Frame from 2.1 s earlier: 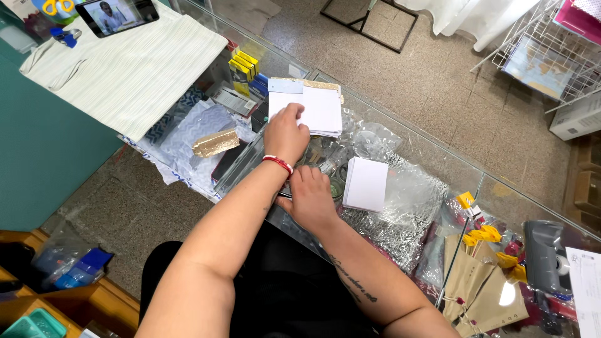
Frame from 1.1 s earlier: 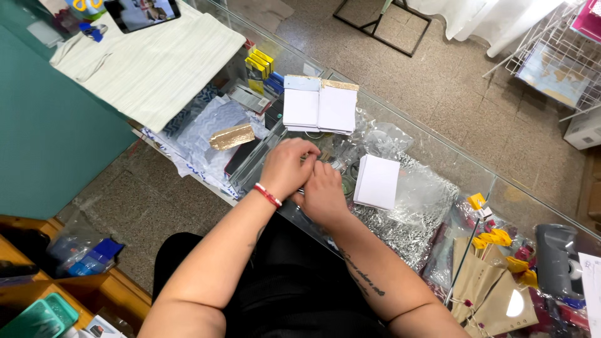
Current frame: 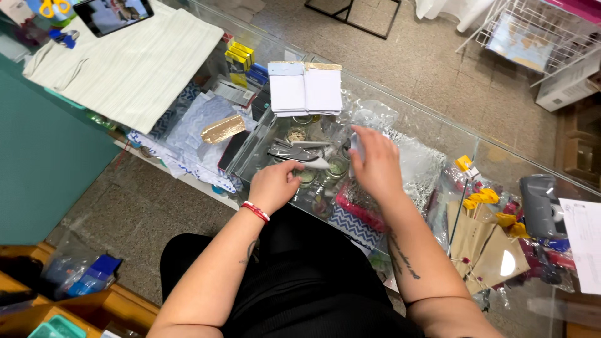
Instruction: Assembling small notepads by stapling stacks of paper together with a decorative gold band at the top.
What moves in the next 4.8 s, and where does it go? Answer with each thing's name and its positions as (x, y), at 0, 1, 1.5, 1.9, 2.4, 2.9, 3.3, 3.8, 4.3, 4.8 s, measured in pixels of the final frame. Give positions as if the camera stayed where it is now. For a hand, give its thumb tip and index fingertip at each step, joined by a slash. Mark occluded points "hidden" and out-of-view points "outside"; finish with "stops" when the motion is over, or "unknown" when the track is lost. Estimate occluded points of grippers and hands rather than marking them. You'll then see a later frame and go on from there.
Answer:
small stack of white paper: hidden (363, 154) (363, 155) (363, 154) (317, 172) (288, 160) (286, 158) stops
left hand: (298, 181)/(303, 171) (298, 179)/(302, 170) (298, 180)/(303, 172) (298, 181)/(303, 172) (307, 185)/(306, 162) (288, 168)/(291, 157) (286, 167)/(289, 156) (280, 170)/(290, 156) (272, 165)/(281, 150) (246, 151)/(259, 136)
right hand: (351, 153)/(351, 129) (369, 156)/(371, 136) (371, 156)/(372, 137) (371, 158)/(373, 141) (322, 164)/(327, 166) (292, 167)/(297, 137) (293, 164)/(291, 137) (298, 158)/(290, 150) stops

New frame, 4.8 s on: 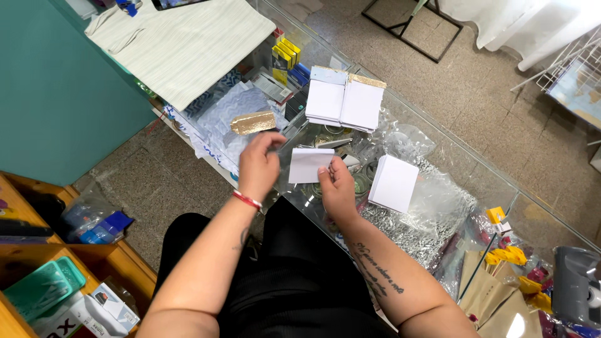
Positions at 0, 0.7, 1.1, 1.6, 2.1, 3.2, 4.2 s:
black and metal stapler: (327, 145) (327, 145) (327, 145) (327, 145) (327, 145) (327, 145) (311, 159)
small stack of white paper: (310, 165) (307, 169) (307, 168) (304, 174) (304, 175) (301, 138) (274, 130)
gold glitter band: hidden (262, 117) (277, 112) (300, 150) (306, 156) (286, 158) (282, 155)
left hand: (270, 153)/(286, 141) (258, 129)/(254, 115) (280, 128)/(276, 116) (300, 161)/(300, 145) (303, 149)/(306, 150) (286, 153)/(282, 142) (271, 152)/(271, 150)
right hand: (322, 167)/(316, 159) (318, 170)/(312, 162) (319, 170)/(314, 157) (315, 171)/(312, 154) (314, 171)/(314, 152) (305, 177)/(305, 165) (307, 169)/(326, 137)

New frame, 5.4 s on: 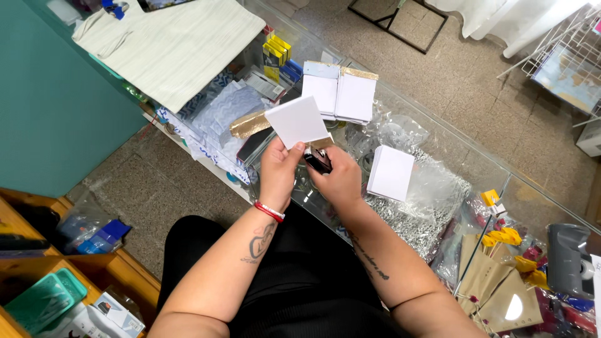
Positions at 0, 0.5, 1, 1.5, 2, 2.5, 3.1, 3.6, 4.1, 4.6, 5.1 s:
black and metal stapler: (317, 161) (339, 154) (342, 154) (343, 154) (332, 157) (316, 157) (312, 161) (313, 160) (321, 155) (334, 152) (334, 152)
small stack of white paper: (299, 123) (323, 114) (329, 114) (327, 115) (313, 118) (270, 111) (276, 121) (297, 122) (289, 131) (312, 100) (324, 82)
gold glitter band: (318, 144) (341, 137) (332, 141) (332, 143) (333, 140) (290, 132) (287, 145) (280, 145) (287, 103) (299, 80) (325, 62)
left hand: (303, 138)/(302, 134) (324, 136)/(322, 132) (364, 198)/(333, 153) (358, 196)/(329, 161) (320, 146)/(317, 147) (278, 130)/(283, 133) (273, 131)/(276, 132) (289, 145)/(279, 122) (283, 102)/(269, 98) (306, 103)/(283, 83) (318, 76)/(302, 49)
right hand: (304, 161)/(321, 159) (324, 153)/(337, 166) (324, 154)/(335, 167) (323, 156)/(333, 169) (316, 159)/(329, 166) (304, 171)/(323, 154) stops

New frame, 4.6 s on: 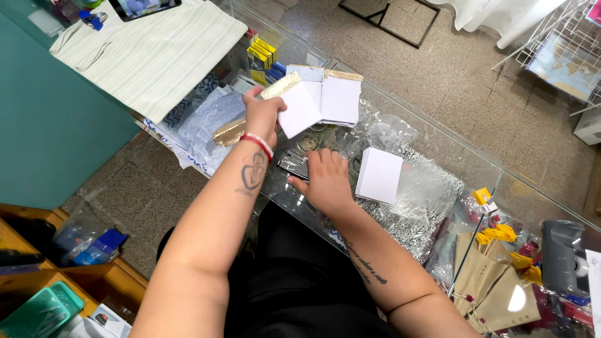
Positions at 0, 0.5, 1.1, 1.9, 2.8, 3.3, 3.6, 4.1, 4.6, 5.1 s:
small stack of white paper: (295, 106) (306, 87) (305, 90) stops
gold glitter band: (280, 86) (306, 67) (306, 70) stops
small stack of white paper: hidden hidden hidden hidden hidden hidden (377, 176) (378, 175) (308, 173) (285, 164)
left hand: (288, 110)/(264, 89) (301, 81)/(283, 54) (298, 109)/(293, 90) (293, 181)/(299, 177) (311, 186)/(319, 173) (308, 185)/(315, 180) (307, 185)/(315, 180) (307, 186)/(314, 181) (294, 167)/(304, 178) (272, 166)/(279, 161)
right hand: (290, 182)/(309, 158) (291, 183)/(308, 159) (289, 183)/(306, 159) (299, 188)/(315, 151) (370, 200)/(370, 185) (369, 200)/(369, 187) (372, 190)/(373, 186) (373, 191)/(371, 184) (316, 199)/(299, 186) (301, 187)/(316, 154)

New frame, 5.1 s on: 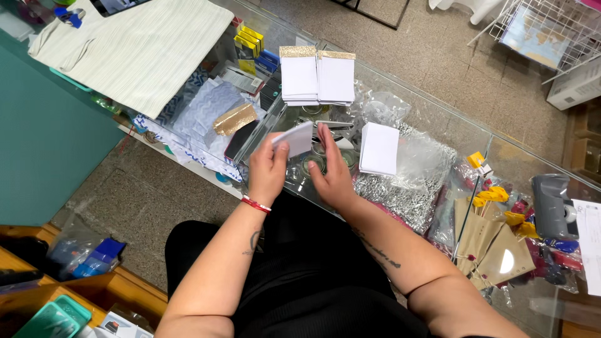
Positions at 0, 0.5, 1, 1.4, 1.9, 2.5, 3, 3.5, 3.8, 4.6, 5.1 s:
small stack of white paper: (295, 141) (297, 145) (297, 146) (295, 147) (295, 147) (294, 150) (295, 152) (295, 155) (297, 157) (298, 138) (297, 144)
gold glitter band: hidden hidden (245, 114) (251, 115) (239, 94) (292, 123) (293, 127) (292, 132) (291, 135) (275, 136) (274, 146)
left hand: (282, 145)/(288, 139) (284, 152)/(289, 142) (246, 130)/(238, 106) (244, 119)/(243, 111) (235, 97)/(231, 87) (283, 123)/(285, 111) (283, 128)/(288, 119) (286, 137)/(290, 125) (292, 144)/(293, 131) (281, 137)/(272, 134) (279, 144)/(276, 139)
right hand: (313, 162)/(325, 127) (312, 146)/(305, 137) (312, 148)/(306, 145) (312, 149)/(305, 146) (312, 148)/(303, 144) (310, 149)/(300, 139) (309, 150)/(299, 139) (308, 151)/(299, 141) (308, 152)/(299, 142) (313, 142)/(308, 133) (311, 145)/(307, 136)

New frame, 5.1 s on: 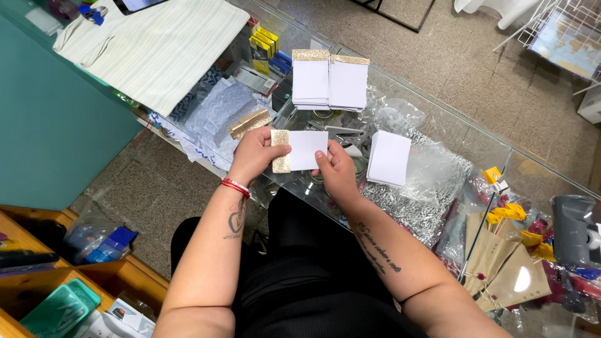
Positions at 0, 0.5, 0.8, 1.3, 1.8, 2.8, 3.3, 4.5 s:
black and metal stapler: (340, 135) (340, 135) (340, 135) (340, 135) (315, 140) (307, 153) (311, 153) (314, 150)
small stack of white paper: (303, 150) (308, 129) (305, 134) (284, 119) (273, 114) (276, 119) (279, 122) (269, 118)
gold glitter band: (280, 151) (299, 151) (309, 155) (303, 138) (292, 131) (301, 131) (305, 133) (293, 129)
left hand: (285, 149)/(282, 144) (300, 144)/(293, 136) (306, 150)/(302, 143) (294, 138)/(291, 135) (285, 133)/(281, 130) (289, 138)/(285, 134) (290, 144)/(288, 142) (287, 139)/(291, 141)
right hand: (318, 152)/(314, 143) (305, 160)/(306, 151) (321, 154)/(320, 149) (323, 150)/(330, 126) (313, 154)/(328, 130) (299, 163)/(316, 150) (304, 163)/(323, 154) (304, 162)/(323, 144)

